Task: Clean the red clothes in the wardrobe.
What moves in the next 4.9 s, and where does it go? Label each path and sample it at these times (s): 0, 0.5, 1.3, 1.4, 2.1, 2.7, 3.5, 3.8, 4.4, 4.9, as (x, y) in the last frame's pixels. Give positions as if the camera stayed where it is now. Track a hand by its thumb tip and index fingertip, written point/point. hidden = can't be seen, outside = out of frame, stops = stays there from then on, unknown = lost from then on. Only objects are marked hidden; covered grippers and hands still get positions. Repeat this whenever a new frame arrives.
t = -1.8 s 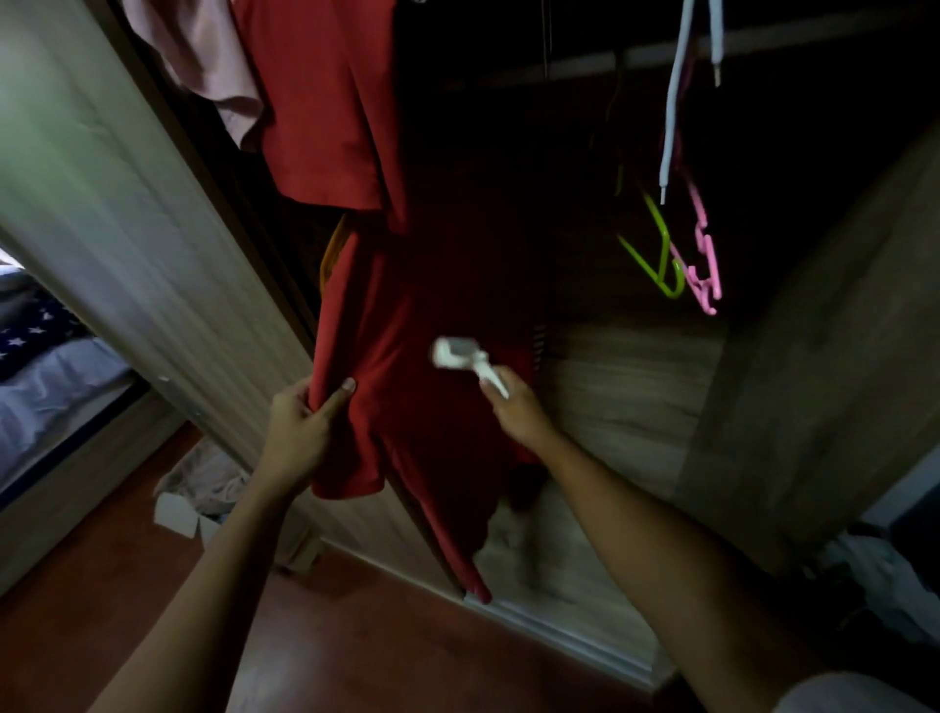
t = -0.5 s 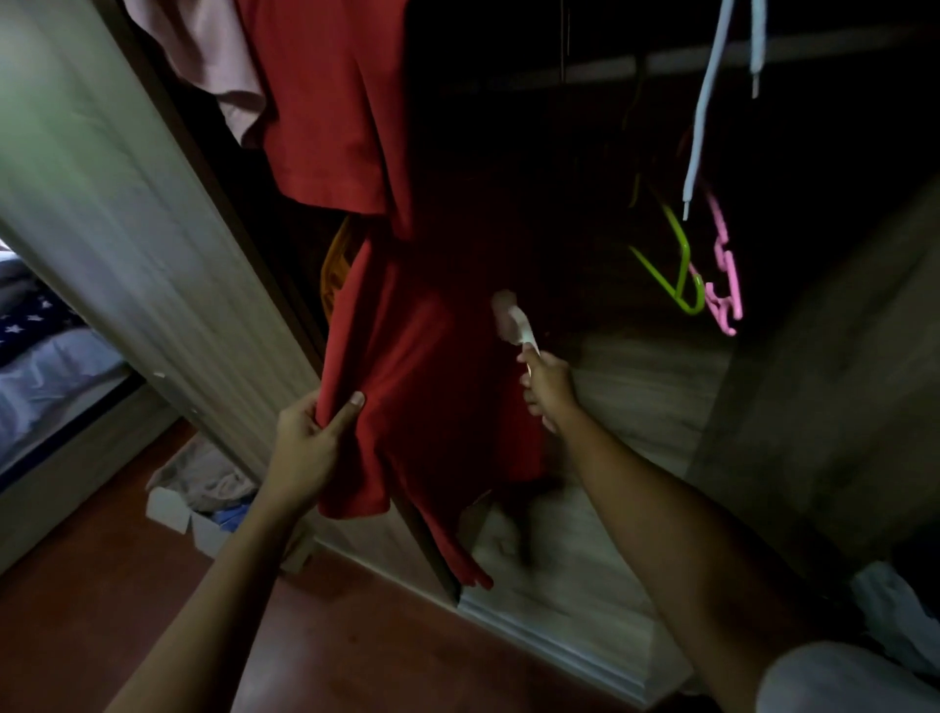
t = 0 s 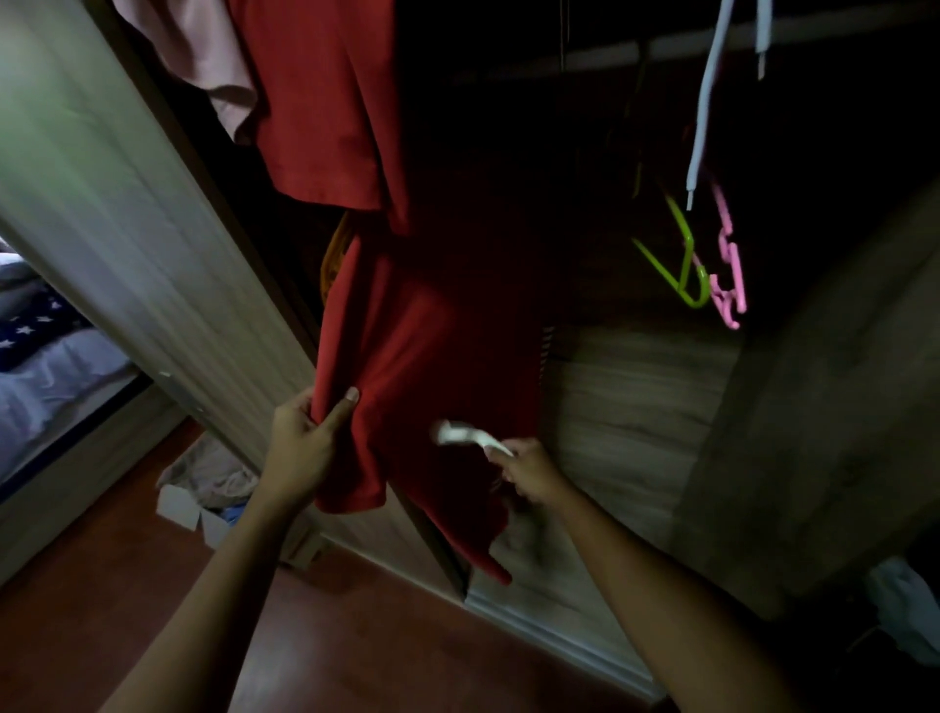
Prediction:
white lint roller: (458, 434) (440, 340) (445, 341) (464, 305) (480, 316) (457, 421) (475, 401) (516, 407) (686, 629) hidden
plain red shirt: (433, 368) (435, 378) (435, 382) (434, 375) (426, 377) (431, 369) (463, 365) (482, 362) (522, 389) (522, 389)
left hand: (354, 391)/(359, 398) (359, 389)/(364, 394) (378, 395)/(383, 405) (377, 396)/(383, 407) (377, 397)/(380, 411) (382, 401)/(387, 410) (423, 405)/(422, 421) (455, 399)/(452, 391) (578, 585)/(578, 576) outside
right hand: (487, 449)/(493, 464) (484, 352)/(484, 361) (485, 349)/(487, 366) (499, 320)/(496, 333) (506, 327)/(510, 344) (481, 419)/(488, 436) (501, 426)/(503, 440) (528, 439)/(533, 447) (664, 647)/(675, 642) unknown

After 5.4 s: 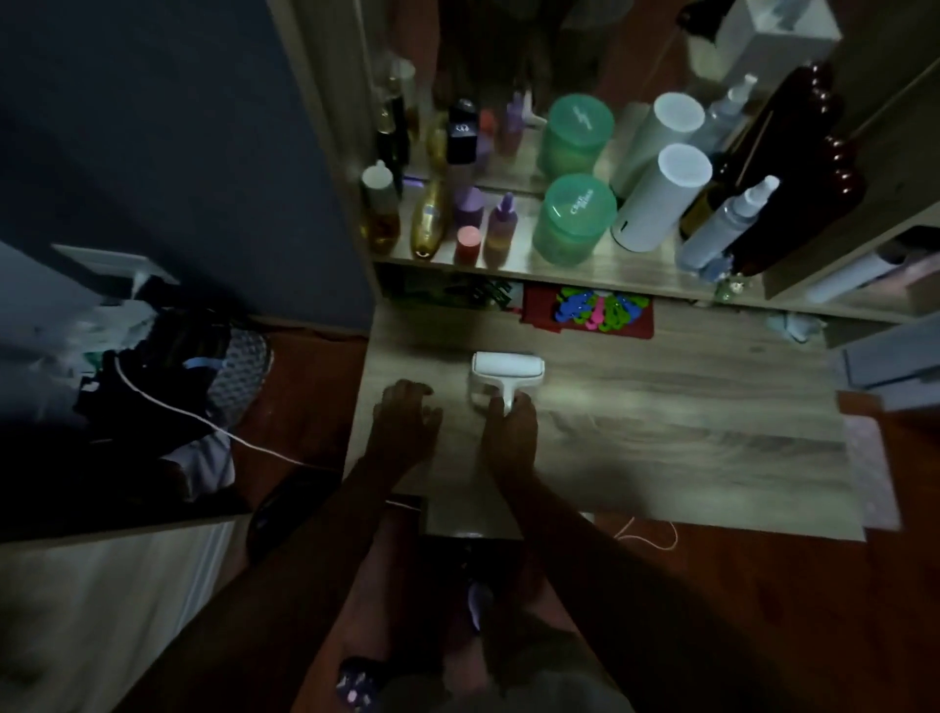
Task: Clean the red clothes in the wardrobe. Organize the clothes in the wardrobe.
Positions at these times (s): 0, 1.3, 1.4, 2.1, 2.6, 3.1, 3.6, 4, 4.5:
white lint roller: (508, 372) (489, 386) (489, 386) hidden hidden hidden hidden hidden hidden
left hand: (436, 414)/(426, 402) (262, 398)/(257, 387) (62, 443)/(38, 418) unknown
right hand: (495, 391)/(502, 401) (325, 388)/(335, 380) (141, 414)/(155, 391) unknown

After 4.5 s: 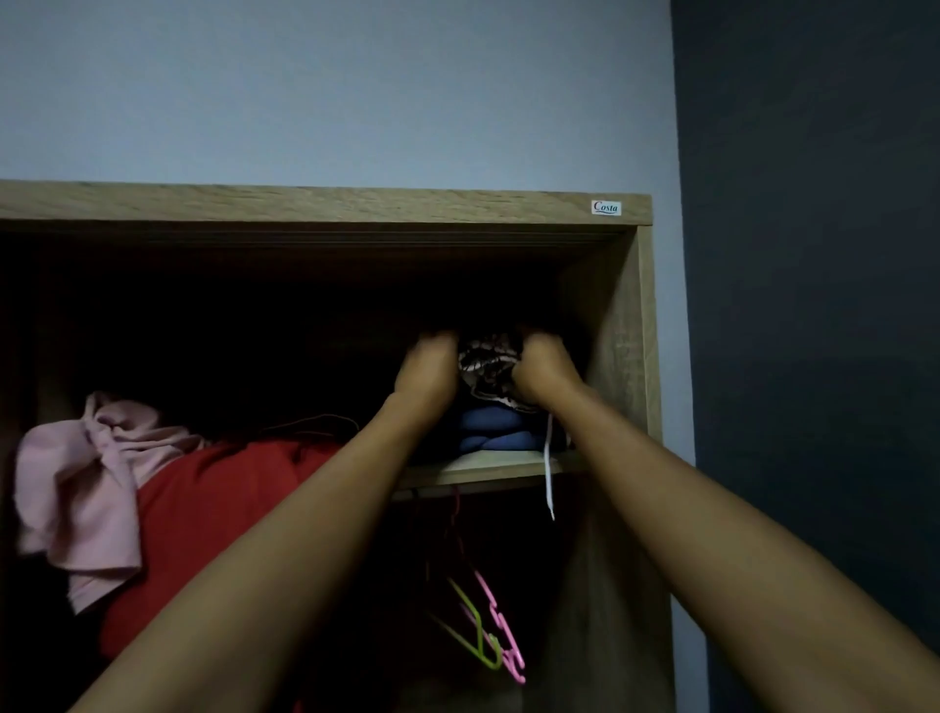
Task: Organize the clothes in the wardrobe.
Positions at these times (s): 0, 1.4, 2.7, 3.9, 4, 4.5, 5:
red polo shirt with white trim: (213, 515) (237, 558) (376, 676) outside outside outside outside
green plastic hanger: (467, 625) (467, 625) (467, 625) (467, 625) (467, 625) (467, 625) (444, 598)
left hand: (449, 357)/(452, 350) (289, 459)/(265, 453) (340, 445)/(334, 439) (332, 674)/(336, 678) (329, 692)/(329, 706) (345, 650)/(345, 685) (328, 629)/(342, 628)
right hand: (521, 365)/(520, 349) (327, 421)/(337, 441) (392, 568)/(389, 523) (431, 601)/(420, 588) (468, 623)/(456, 614) (405, 709)/(426, 695) (461, 598)/(474, 582)

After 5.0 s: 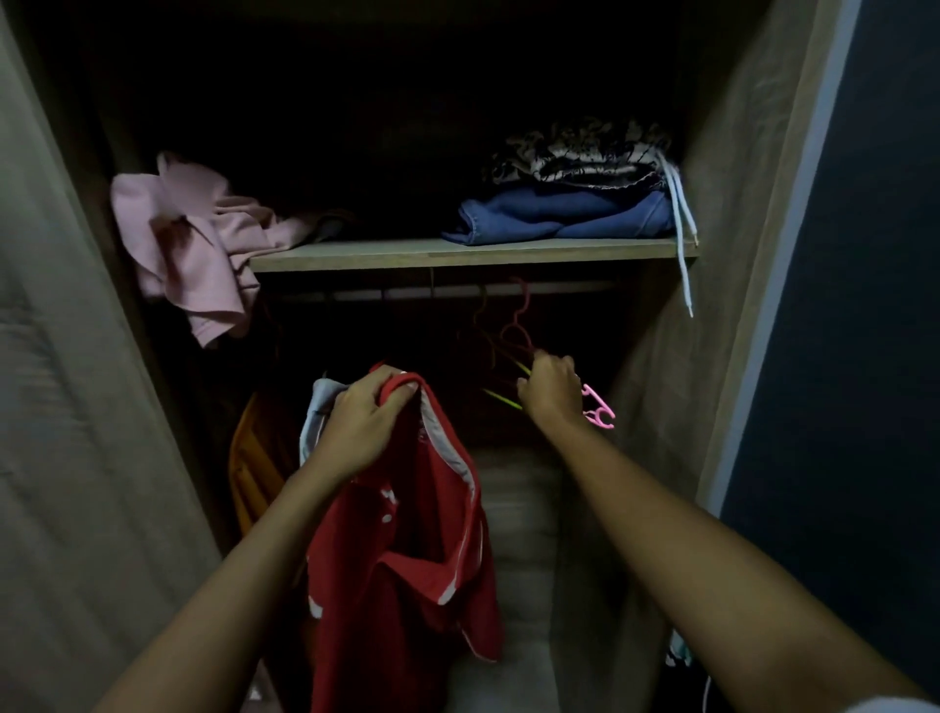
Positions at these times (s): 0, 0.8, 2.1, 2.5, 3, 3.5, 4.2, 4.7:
red polo shirt with white trim: (399, 559) (356, 618) outside outside outside outside outside outside
green plastic hanger: (507, 379) (471, 432) (181, 313) (285, 437) (240, 506) (195, 503) (169, 490) (292, 516)
left hand: (408, 382)/(420, 383) (377, 403)/(376, 422) (239, 269)/(264, 260) (139, 333)/(122, 297) (138, 337)/(152, 359) (172, 427)/(176, 436) (177, 410)/(156, 438) (296, 459)/(308, 468)
right hand: (522, 380)/(535, 370) (524, 501)/(528, 501) (352, 372)/(357, 423) (406, 449)/(453, 470) (345, 478)/(388, 464) (284, 461)/(344, 460) (390, 377)/(392, 398) (477, 445)/(516, 499)

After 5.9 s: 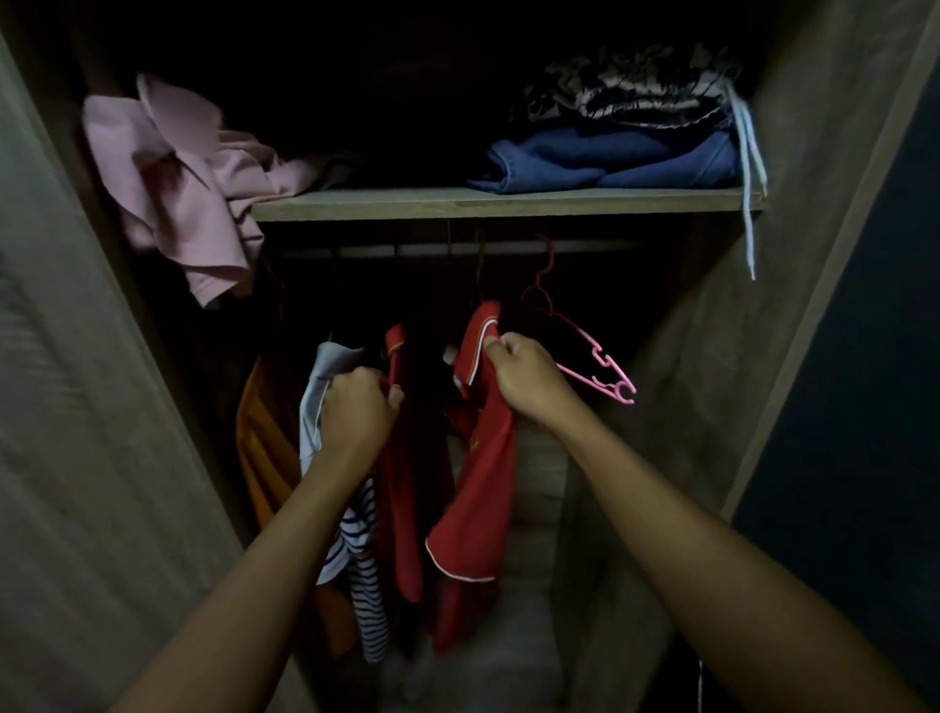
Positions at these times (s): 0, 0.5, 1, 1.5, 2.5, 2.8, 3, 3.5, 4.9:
pink polo shirt: (184, 179) (184, 179) (240, 155) (243, 209) (310, 410) (245, 450) (227, 430) (246, 524) (299, 562)
left hand: (390, 385)/(384, 403) (396, 383)/(387, 400) (245, 136)/(194, 59) (187, 152)/(190, 136) (135, 168)/(168, 184) (56, 73)/(144, 101) (6, 55)/(116, 106) (13, 186)/(50, 221) (297, 268)/(309, 279)
right hand: (489, 338)/(497, 370) (477, 342)/(490, 368) (359, 210)/(382, 255) (217, 82)/(280, 155) (250, 376)/(317, 369) (273, 340)/(326, 358) (302, 357)/(316, 235) (354, 338)/(357, 344) (302, 390)/(321, 314)

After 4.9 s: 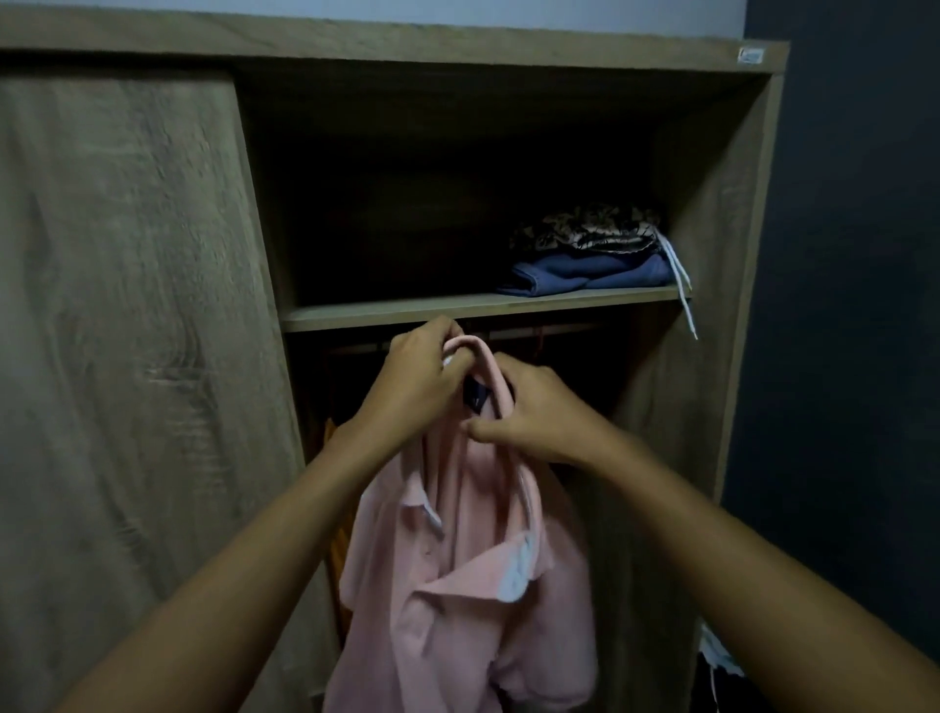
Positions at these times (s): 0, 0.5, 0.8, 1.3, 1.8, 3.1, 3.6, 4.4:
pink polo shirt: (463, 559) (465, 554) (505, 547) (513, 511) (513, 504) (522, 657) outside (606, 695)
pink plastic hanger: (551, 444) (551, 444) (551, 444) (551, 444) (569, 394) (837, 548) hidden (877, 657)
left hand: (465, 349)/(464, 355) (441, 420)/(435, 407) (424, 414)/(431, 421) (500, 377)/(495, 403) (483, 381)/(480, 402) (490, 407)/(492, 434) (567, 402)/(558, 404) (379, 459)/(368, 442)
right hand: (467, 426)/(463, 378) (517, 385)/(501, 380) (521, 390)/(519, 395) (560, 397)/(571, 406) (533, 402)/(539, 408) (688, 447)/(659, 458) (782, 366)/(680, 390) (633, 481)/(664, 474)

